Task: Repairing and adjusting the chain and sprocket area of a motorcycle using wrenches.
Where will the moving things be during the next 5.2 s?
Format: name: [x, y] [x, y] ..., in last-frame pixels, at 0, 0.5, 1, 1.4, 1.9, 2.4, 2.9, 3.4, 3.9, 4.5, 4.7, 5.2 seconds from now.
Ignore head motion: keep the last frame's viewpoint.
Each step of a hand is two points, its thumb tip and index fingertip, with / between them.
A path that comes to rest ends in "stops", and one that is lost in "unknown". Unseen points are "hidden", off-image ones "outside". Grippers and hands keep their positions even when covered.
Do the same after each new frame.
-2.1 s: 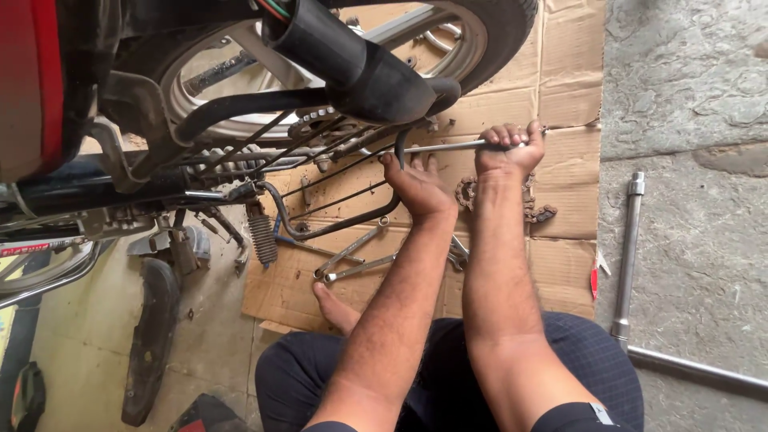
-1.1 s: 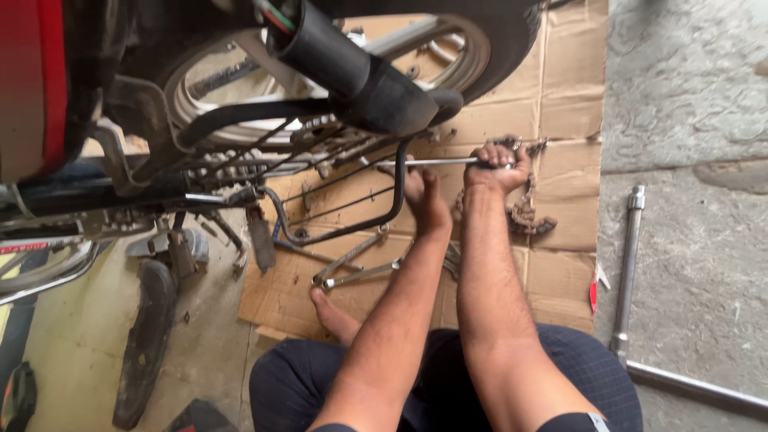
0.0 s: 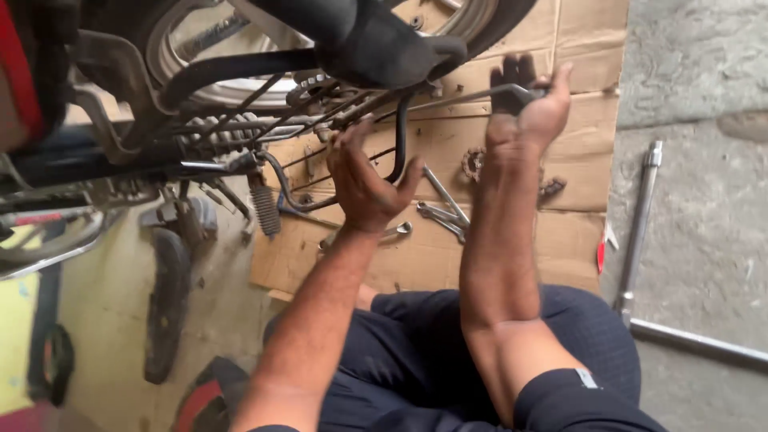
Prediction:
large offset ring spanner: [462, 98] [436, 111] [463, 112] [453, 113] [451, 118] [445, 115] [447, 104] [431, 107] [451, 103] [438, 112] [439, 115] [442, 99]
left hand: [423, 166]/[372, 129] [386, 158]/[361, 144] [390, 172]/[375, 157] [378, 182]/[359, 166] [385, 178]/[366, 167] [390, 177]/[374, 169] [390, 168]/[374, 156] [383, 163]/[372, 152] [385, 162]/[370, 149] stops
right hand: [570, 73]/[542, 88] [543, 97]/[497, 99] [573, 80]/[535, 92] [555, 86]/[523, 93] [536, 97]/[518, 100] [531, 111]/[515, 105] [562, 74]/[526, 79] [563, 60]/[505, 85] [549, 76]/[518, 85] [513, 108]/[495, 99] [515, 109]/[495, 100] [545, 77]/[511, 74]

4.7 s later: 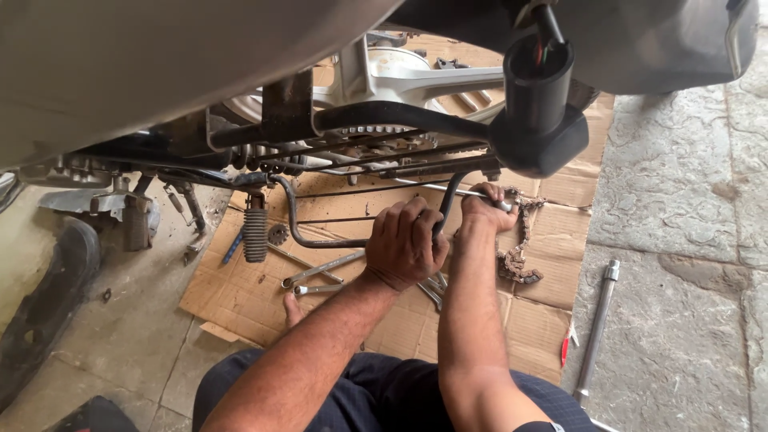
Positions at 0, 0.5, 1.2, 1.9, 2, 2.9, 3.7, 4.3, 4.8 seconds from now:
large offset ring spanner: [452, 190] [476, 182] [480, 185] [459, 180] [455, 180] [473, 184] [452, 185] [489, 174] [462, 189]
right hand: [516, 208]/[508, 196] [563, 196]/[545, 186] [568, 198]/[546, 187] [526, 193]/[516, 184] [515, 199]/[509, 185] [563, 193]/[545, 186] [510, 203]/[503, 193] [591, 189]/[562, 181] [543, 199]/[528, 187]

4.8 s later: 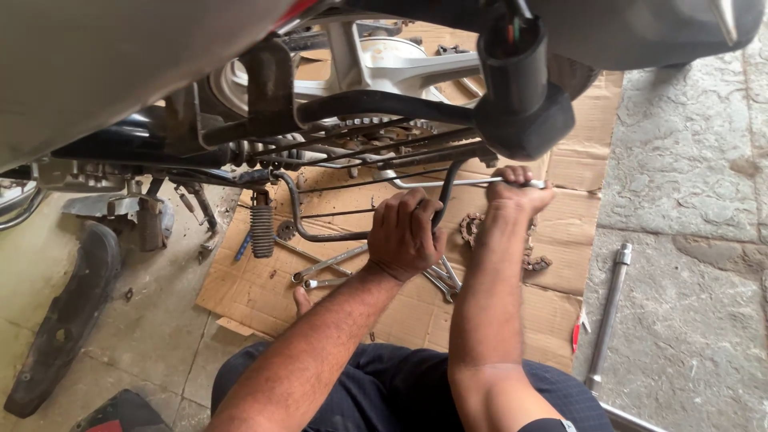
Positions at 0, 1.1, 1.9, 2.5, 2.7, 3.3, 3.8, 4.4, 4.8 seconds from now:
large offset ring spanner: [466, 182] [481, 168] [466, 175] [455, 176] [458, 176] [485, 172] [463, 174] [457, 175] [468, 182]
right hand: [551, 188]/[534, 177] [576, 175]/[560, 172] [542, 183]/[530, 173] [509, 192]/[509, 181] [517, 190]/[517, 177] [600, 173]/[573, 175] [540, 187]/[529, 177] [502, 186]/[492, 171] [465, 169]/[450, 174]

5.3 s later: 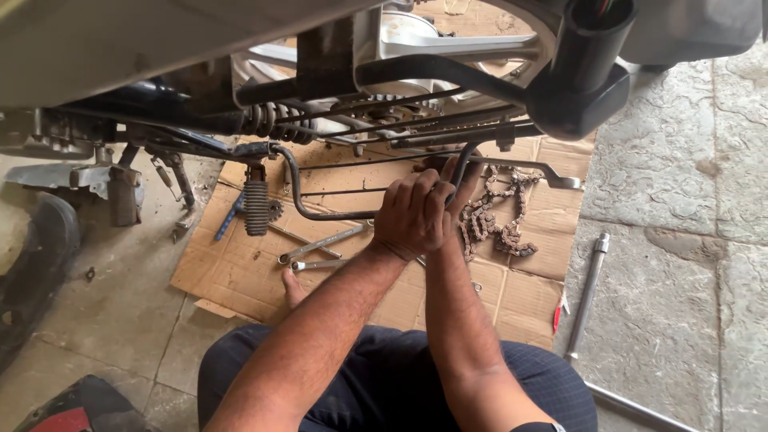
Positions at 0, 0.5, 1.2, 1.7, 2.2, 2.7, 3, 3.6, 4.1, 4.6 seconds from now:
large offset ring spanner: [486, 161] [439, 172] [436, 171] [479, 165] [465, 166] [458, 166] [469, 164] [487, 155] [443, 166] [485, 159]
right hand: [463, 161]/[462, 158] [449, 172]/[437, 165] [451, 170]/[434, 168] [449, 163]/[445, 164] [449, 166]/[432, 165] [453, 165]/[439, 160] [448, 160]/[443, 161] [460, 149]/[463, 145] [452, 160]/[433, 166] [460, 158]/[457, 148]

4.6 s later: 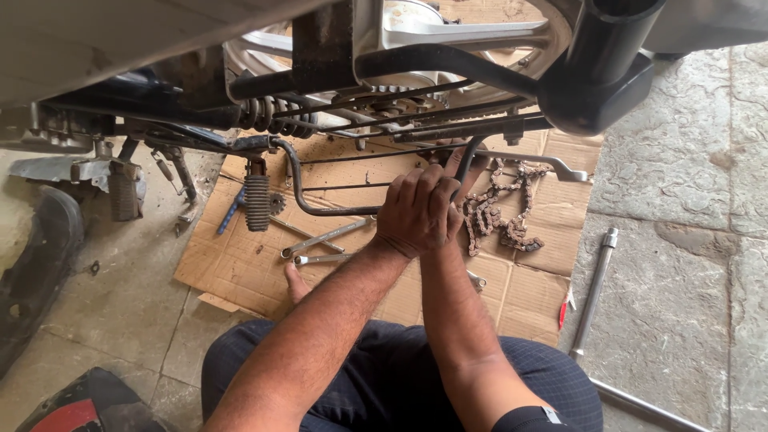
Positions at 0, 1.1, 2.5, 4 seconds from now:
large offset ring spanner: [492, 154] [473, 159] [440, 155] [481, 155]
right hand: [466, 152]/[463, 141] [462, 155]/[447, 153] [448, 151]/[431, 156] [483, 146]/[465, 148]

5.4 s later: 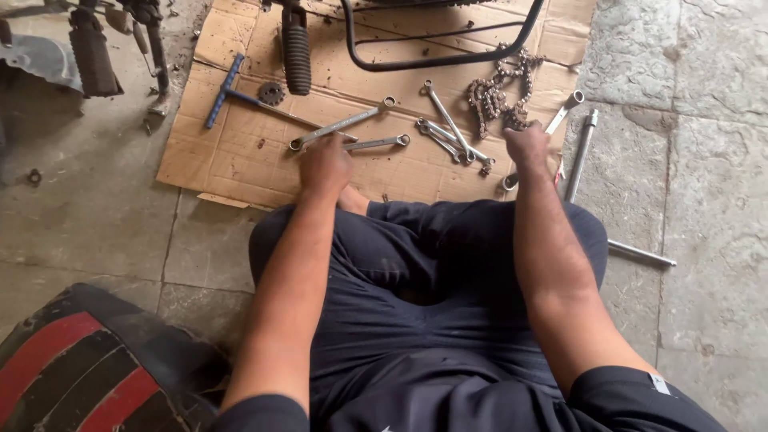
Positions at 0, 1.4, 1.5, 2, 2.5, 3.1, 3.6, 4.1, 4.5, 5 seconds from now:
large offset ring spanner: [544, 137] [542, 155] stops
short ring spanner: [366, 144] [400, 68] [393, 64] [391, 59] [393, 57] [401, 54] [385, 67] [369, 80] [357, 89] [243, 158]
left hand: [344, 146]/[343, 138] [371, 89]/[367, 79] [369, 77]/[367, 71] [374, 66]/[371, 63] [377, 64]/[362, 69] [380, 37]/[374, 46] [380, 38]/[378, 43] [382, 32]/[382, 35] [328, 103]/[321, 101] [242, 184]/[227, 175]
right hand: [503, 134]/[533, 135] [532, 210]/[548, 198] [534, 214]/[550, 203] [533, 216]/[549, 206] [536, 218]/[552, 207] [421, 121]/[440, 82] [453, 100]/[457, 102] [414, 106]/[423, 101] [412, 82]/[419, 78] [405, 77]/[413, 68]

